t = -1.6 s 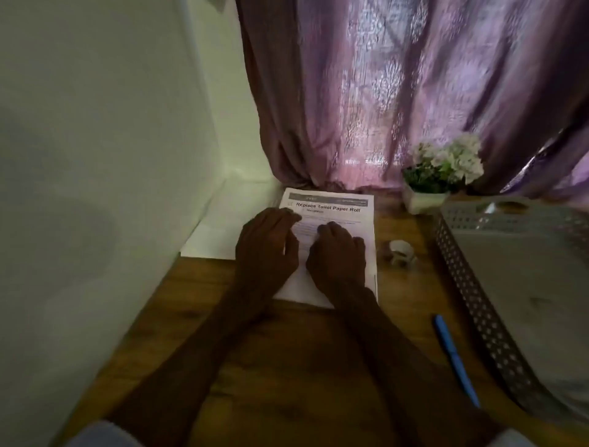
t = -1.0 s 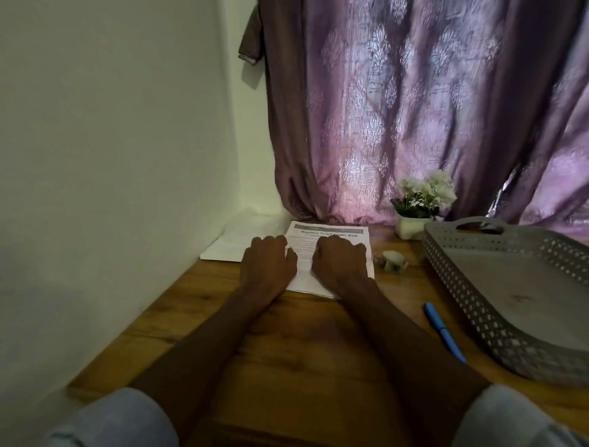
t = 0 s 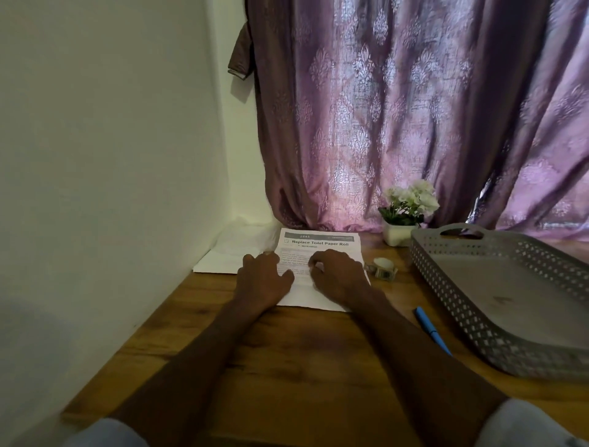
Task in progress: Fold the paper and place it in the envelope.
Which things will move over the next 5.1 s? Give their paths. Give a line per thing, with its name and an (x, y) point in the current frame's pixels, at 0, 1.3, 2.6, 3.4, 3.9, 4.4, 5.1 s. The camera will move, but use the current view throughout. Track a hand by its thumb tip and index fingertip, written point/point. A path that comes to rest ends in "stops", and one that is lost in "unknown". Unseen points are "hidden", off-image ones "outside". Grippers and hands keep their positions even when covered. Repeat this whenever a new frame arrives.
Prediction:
printed white paper sheet: (317, 265) (320, 268) (315, 269) (316, 273) (311, 277) (309, 255) (306, 256)
left hand: (292, 267)/(278, 255) (287, 266)/(278, 257) (283, 262)/(270, 248) (284, 260)/(268, 252) (286, 235)/(281, 241) (280, 216)/(285, 220) (270, 220)/(272, 225)
right hand: (315, 267)/(309, 266) (366, 252)/(369, 240) (326, 274)/(324, 268) (326, 273)/(328, 275) (323, 271)/(327, 268) (339, 239)/(351, 220) (343, 223)/(348, 222)

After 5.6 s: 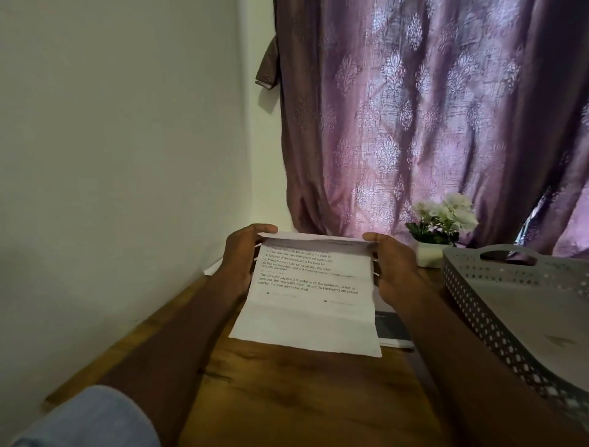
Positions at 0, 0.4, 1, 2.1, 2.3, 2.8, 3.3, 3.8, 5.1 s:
printed white paper sheet: (311, 288) (309, 286) (317, 272) (313, 271) (308, 272) (309, 272) (311, 271) (309, 253) (315, 256)
left hand: (275, 233)/(278, 233) (273, 238)/(275, 226) (287, 241)/(285, 242) (270, 234)/(275, 238) (267, 228)/(270, 232) (265, 235)/(268, 237) (281, 226)/(268, 241) (274, 219)/(269, 237) (279, 237)/(273, 236)
right hand: (363, 243)/(362, 237) (353, 244)/(364, 235) (352, 244)/(360, 238) (367, 248)/(358, 238) (360, 240)/(358, 240) (355, 244)/(358, 235) (365, 238)/(367, 234) (347, 245)/(358, 235) (367, 256)/(363, 236)

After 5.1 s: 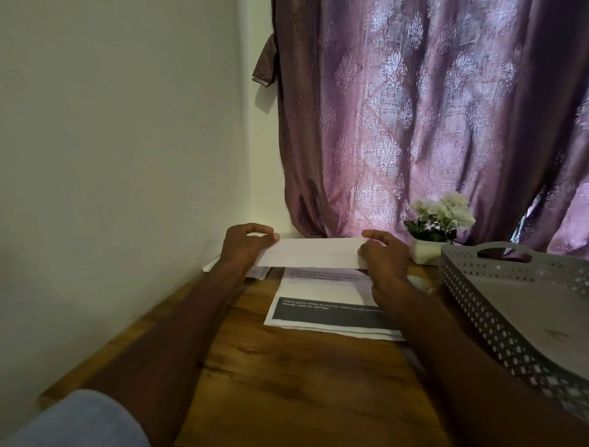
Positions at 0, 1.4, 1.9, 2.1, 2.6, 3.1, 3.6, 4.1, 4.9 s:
printed white paper sheet: (315, 253) (300, 304) (308, 297) (315, 290) stops
long white envelope with yellow strip: (237, 265) (237, 265) (237, 265) (237, 265) (237, 265) (237, 265) (237, 265) (212, 264) (216, 239)
left hand: (278, 234)/(272, 233) (297, 296)/(286, 277) (299, 290)/(272, 271) (310, 268)/(287, 253) (296, 268)/(296, 269) (289, 274)/(297, 269) (220, 260)/(231, 244) (221, 279)/(223, 260) (194, 219)/(208, 221)
right hand: (366, 252)/(362, 232) (308, 281)/(308, 270) (330, 257)/(330, 262) (324, 269)/(331, 256) (331, 273)/(339, 271) (337, 286)/(330, 275) (319, 261)/(319, 259) (248, 268)/(253, 260) (263, 224)/(268, 201)

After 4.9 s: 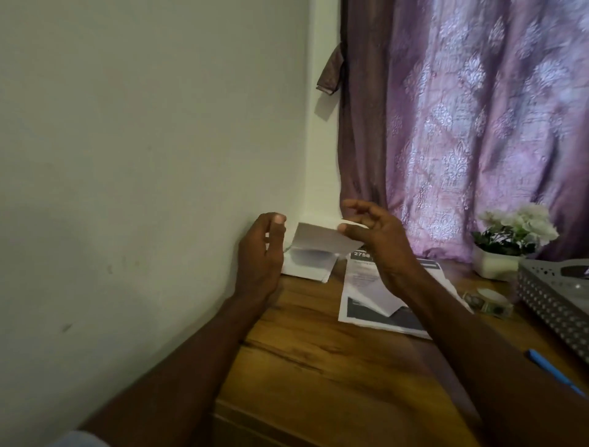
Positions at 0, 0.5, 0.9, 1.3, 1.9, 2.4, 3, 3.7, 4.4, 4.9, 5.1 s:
printed white paper sheet: (385, 293) (385, 293) (385, 293) (385, 293) (385, 293) (394, 297) (410, 294) (440, 254) (425, 245) (409, 242) (422, 228)
long white envelope with yellow strip: (323, 239) (386, 257) (382, 311) (385, 322) (335, 318) (330, 313) (339, 329) (335, 315) (352, 336) stops
left hand: (277, 220)/(285, 222) (284, 209)/(300, 226) (375, 227)/(378, 253) (380, 241)/(384, 260) (362, 256)/(364, 245) (324, 246)/(323, 252) (336, 258)/(335, 267) (324, 245)/(321, 251) (366, 270)/(363, 260) (366, 268)/(365, 259) (364, 273)/(367, 263)
right hand: (339, 228)/(343, 206) (441, 216)/(435, 198) (410, 217)/(404, 201) (376, 219)/(368, 206) (394, 219)/(398, 211) (362, 281)/(401, 267) (382, 284)/(418, 265) (432, 249)/(435, 238) (410, 241)/(418, 235) (390, 242)/(410, 229) (400, 237)/(410, 227)

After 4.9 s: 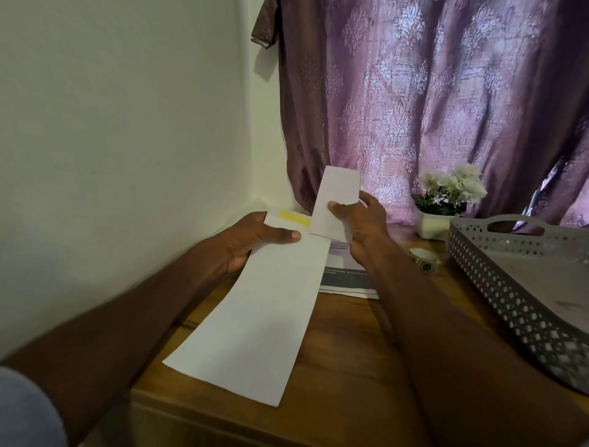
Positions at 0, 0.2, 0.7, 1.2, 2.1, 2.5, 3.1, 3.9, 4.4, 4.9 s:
printed white paper sheet: (335, 204) (346, 187) (343, 181) (340, 179) (327, 189) (327, 195) (324, 194) (315, 216) (326, 209) (322, 207)
long white envelope with yellow strip: (265, 304) (266, 305) (261, 307) (259, 308) (258, 308) (259, 307) (261, 306) (262, 303) (268, 292) (265, 294)
left hand: (299, 234)/(301, 225) (298, 240)/(303, 229) (302, 244)/(305, 230) (301, 248)/(308, 233) (302, 247)/(305, 231) (303, 241)/(305, 225) (303, 242)/(306, 226) (302, 234)/(304, 223) (296, 230)/(302, 231) (294, 227)/(299, 228)
right hand: (327, 207)/(350, 194) (336, 201)/(348, 191) (332, 201)/(341, 189) (330, 202)/(338, 185) (323, 210)/(330, 193) (319, 212)/(327, 202) (315, 211)/(326, 206) (309, 222)/(314, 219) (335, 202)/(338, 208) (333, 210)/(334, 212)

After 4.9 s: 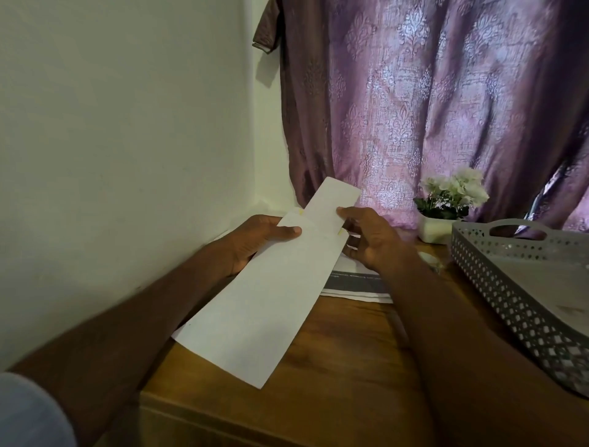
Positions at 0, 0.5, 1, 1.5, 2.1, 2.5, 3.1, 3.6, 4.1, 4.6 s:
printed white paper sheet: (325, 211) (321, 216) (325, 220) (324, 222) (321, 227) hidden hidden hidden hidden hidden
left hand: (298, 231)/(303, 231) (298, 230)/(300, 231) (298, 230)/(303, 231) (297, 228)/(301, 233) (292, 220)/(299, 232) (282, 212)/(289, 226) (288, 217)/(297, 229) (289, 216)/(296, 228) (292, 225)/(299, 231) (292, 224)/(300, 228)
right hand: (336, 214)/(336, 215) (335, 213)/(336, 213) (334, 205)/(331, 214) (320, 221)/(321, 218) (319, 229)/(319, 216) (330, 198)/(319, 213) (328, 187)/(315, 221) (309, 205)/(327, 212) (300, 223)/(313, 230) (306, 231)/(318, 229)

